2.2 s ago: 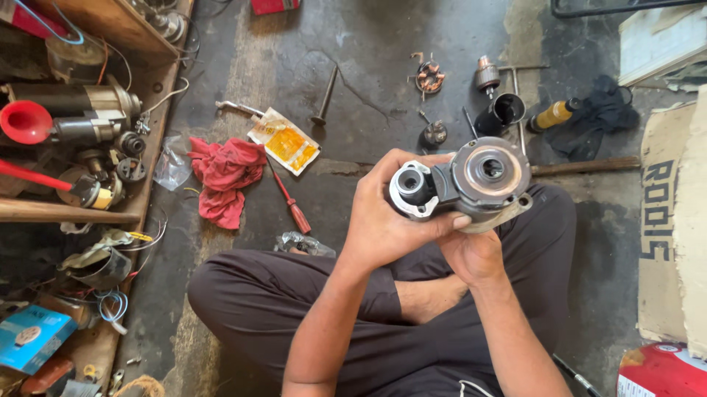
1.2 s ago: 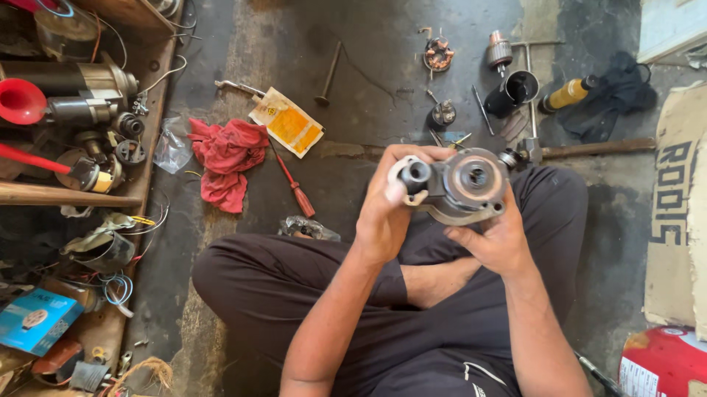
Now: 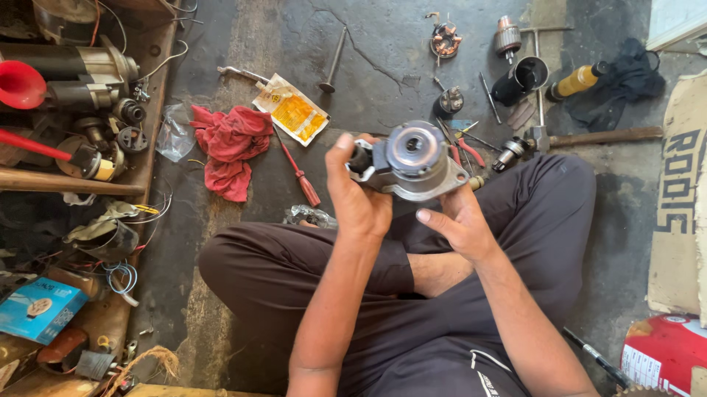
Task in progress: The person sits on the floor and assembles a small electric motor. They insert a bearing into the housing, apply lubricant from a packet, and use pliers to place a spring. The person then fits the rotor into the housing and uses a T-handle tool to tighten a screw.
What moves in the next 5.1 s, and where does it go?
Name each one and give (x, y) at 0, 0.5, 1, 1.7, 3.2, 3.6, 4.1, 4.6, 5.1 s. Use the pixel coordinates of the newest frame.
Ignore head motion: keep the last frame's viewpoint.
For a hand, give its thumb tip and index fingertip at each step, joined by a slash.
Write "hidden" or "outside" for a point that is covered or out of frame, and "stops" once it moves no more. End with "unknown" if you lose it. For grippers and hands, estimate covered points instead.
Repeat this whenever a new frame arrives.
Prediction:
silver starter motor housing: (409, 163) (409, 169) (396, 160) (400, 161) (420, 171) stops
left hand: (342, 140)/(365, 143) (339, 137)/(364, 143) (336, 142)/(350, 135) (346, 141)/(358, 139) (388, 167)/(380, 151) (396, 171)/(382, 148) (398, 173)/(381, 147) stops
right hand: (420, 216)/(436, 159) (429, 217)/(448, 154) (417, 203)/(420, 167) (421, 204)/(434, 155) (417, 197)/(437, 155) stops

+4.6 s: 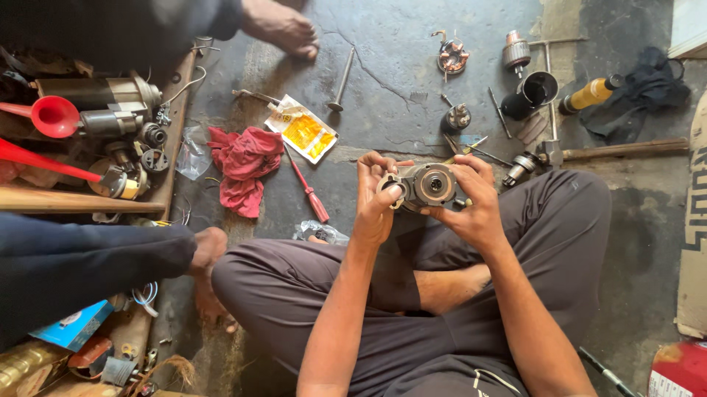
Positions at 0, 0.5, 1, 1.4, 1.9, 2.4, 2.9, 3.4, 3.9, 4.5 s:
silver starter motor housing: (426, 187) (426, 189) (424, 190) (425, 191) (423, 191) (423, 188) (413, 193) stops
red rag: (244, 165) (244, 165) (244, 165) (244, 165) (244, 165) (244, 165) (244, 165) (244, 165) (244, 165) (322, 174)
clear plastic bag of small parts: (319, 233) (319, 233) (319, 233) (319, 233) (319, 233) (319, 233) (319, 233) (364, 250) (370, 243) (370, 243)
left hand: (395, 190)/(382, 161) (396, 192)/(380, 161) (397, 190)/(381, 161) (396, 193)/(381, 159) (394, 194)/(379, 158) (394, 191)/(380, 155) (337, 159)/(362, 147) (340, 235)/(332, 231) (267, 156)/(229, 128) (297, 168)/(294, 144)
right hand: (421, 213)/(438, 172) (421, 212)/(438, 171) (420, 212)/(437, 172) (422, 213)/(437, 172) (421, 213)/(439, 172) (420, 214)/(437, 172) (418, 222)/(444, 160) (449, 226)/(464, 199) (464, 223)/(470, 206) (468, 223)/(474, 206)

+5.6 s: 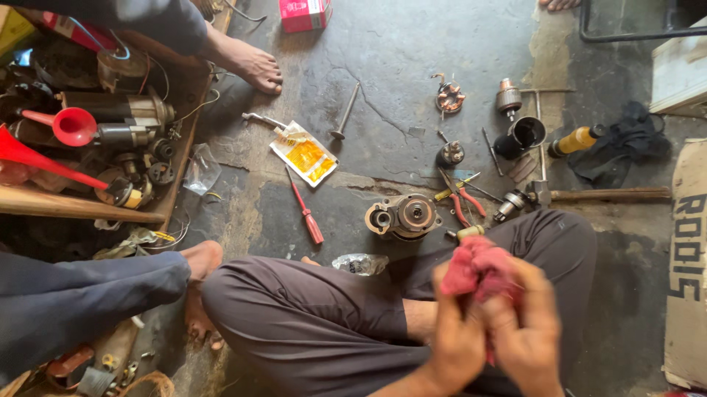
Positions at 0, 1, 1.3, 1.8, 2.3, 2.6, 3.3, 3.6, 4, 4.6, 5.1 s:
silver starter motor housing: (404, 216) (404, 216) (404, 216) (404, 216) (397, 200) (397, 201) (368, 123) (365, 130) (362, 127) (356, 125) (356, 125)
red rag: (481, 276) (561, 222) (576, 212) stops
bare steel pliers: hidden (21, 111) (11, 143) (314, 198) (334, 182) (347, 185) (318, 116) (324, 114) (327, 114) (372, 179) (394, 228)
left hand: (489, 297)/(475, 265) (208, 197)/(139, 163) (118, 141)/(130, 108) (328, 208)/(329, 199) (367, 217)/(344, 197) (381, 220)/(360, 195) (357, 134)/(334, 126) (352, 133)/(334, 115) (348, 121)/(339, 120) (400, 188)/(397, 188) (415, 224)/(417, 214)

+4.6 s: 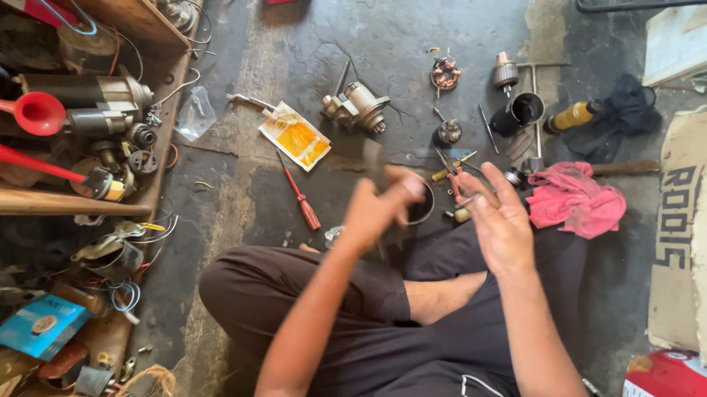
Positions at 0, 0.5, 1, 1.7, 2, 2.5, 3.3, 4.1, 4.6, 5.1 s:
bare steel pliers: (376, 176) (401, 228) (468, 222) (439, 222) (444, 226) (447, 228) (458, 234) (443, 239) stops
left hand: (407, 186)/(402, 184) (426, 227)/(427, 215) (400, 212)/(407, 197) (411, 226)/(413, 213) (414, 233)/(415, 218) (419, 237)/(420, 221) (421, 238)/(421, 222) (415, 243)/(417, 230) (422, 244)/(417, 231) (417, 240)/(417, 226)
right hand: (476, 201)/(480, 168) (419, 277)/(418, 260) (472, 267)/(461, 248) (480, 256)/(453, 219) (484, 252)/(458, 220) (485, 252)/(461, 221) (485, 264)/(471, 235) (473, 268)/(457, 236) (475, 267)/(459, 242) (468, 280)/(455, 244)

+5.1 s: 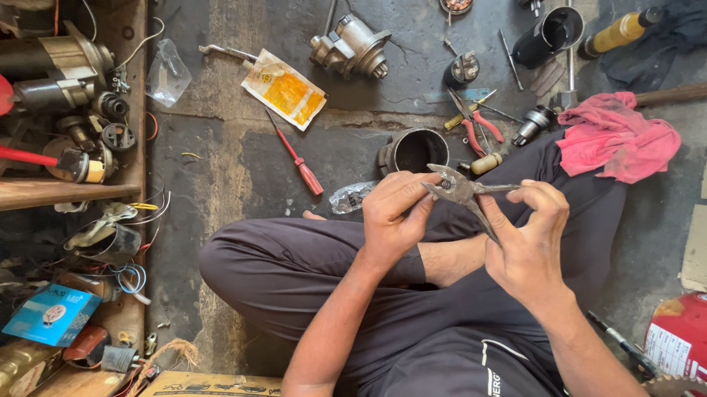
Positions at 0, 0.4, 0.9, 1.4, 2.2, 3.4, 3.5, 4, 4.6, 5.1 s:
bare steel pliers: (463, 191) (460, 191) (467, 194) (457, 195) (465, 197) (469, 190) (442, 191) (419, 194) (378, 182) (367, 175)
wooden-handled hammer: (647, 98) (647, 98) (647, 98) (647, 98) (647, 98) (647, 98) (647, 98) (647, 98) (578, 96) (558, 117)
small coil spring: hidden hidden hidden hidden hidden (432, 177) (412, 176) (420, 162) (403, 158) (407, 153)
left hand: (435, 192)/(435, 177) (437, 191)/(434, 178) (437, 193)/(442, 190) (427, 192)/(441, 205) (431, 196)/(442, 212) (456, 219)/(449, 201) (458, 228)/(451, 210) (390, 215)/(393, 213) (370, 204)/(354, 196) (365, 196)/(352, 186)
right hand: (494, 231)/(480, 192) (489, 239)/(477, 201) (493, 230)/(479, 198) (491, 225)/(475, 201) (502, 217)/(485, 196) (447, 236)/(465, 219) (432, 241)/(456, 214) (568, 169)/(569, 156) (607, 111)/(614, 99) (619, 112)/(627, 107)

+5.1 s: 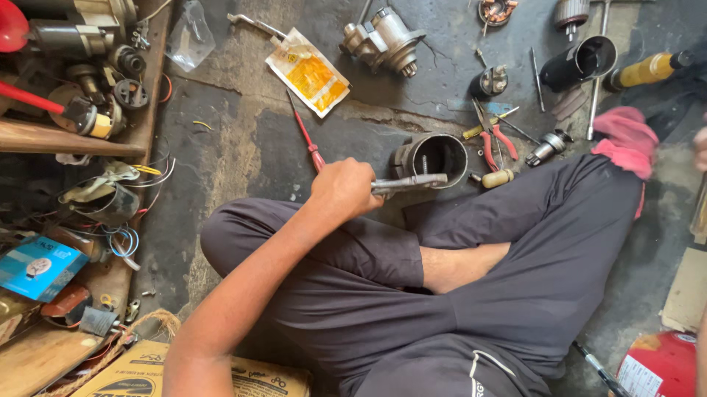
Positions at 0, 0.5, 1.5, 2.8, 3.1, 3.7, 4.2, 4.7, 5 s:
bare steel pliers: (402, 184) (400, 184) (382, 201) (331, 126) (329, 143) stops
wide dark metal cylinder: (433, 160) (433, 160) (433, 160) (433, 162) (495, 172) (441, 156) stops
wooden-handled hammer: (578, 155) (551, 188) (498, 205) (630, 143) stops
small coil spring: (424, 164) (426, 168) hidden hidden (406, 162) (375, 110) (401, 123) (412, 131) (444, 200)
left hand: (375, 200)/(364, 188) (377, 200)/(361, 186) (373, 203)/(363, 188) (321, 155)/(296, 133) (391, 157)/(378, 148) (380, 116)/(376, 98) (404, 130)/(405, 112) (414, 139)/(416, 122) (437, 193)/(431, 176)
right hand: (631, 158)/(638, 155) (550, 224)/(542, 214) (502, 219)/(494, 223) (422, 180)/(458, 128) (472, 185)/(548, 152) (445, 173)/(476, 129) (435, 203)/(445, 199) (459, 208)/(459, 199) (502, 254)/(505, 234)

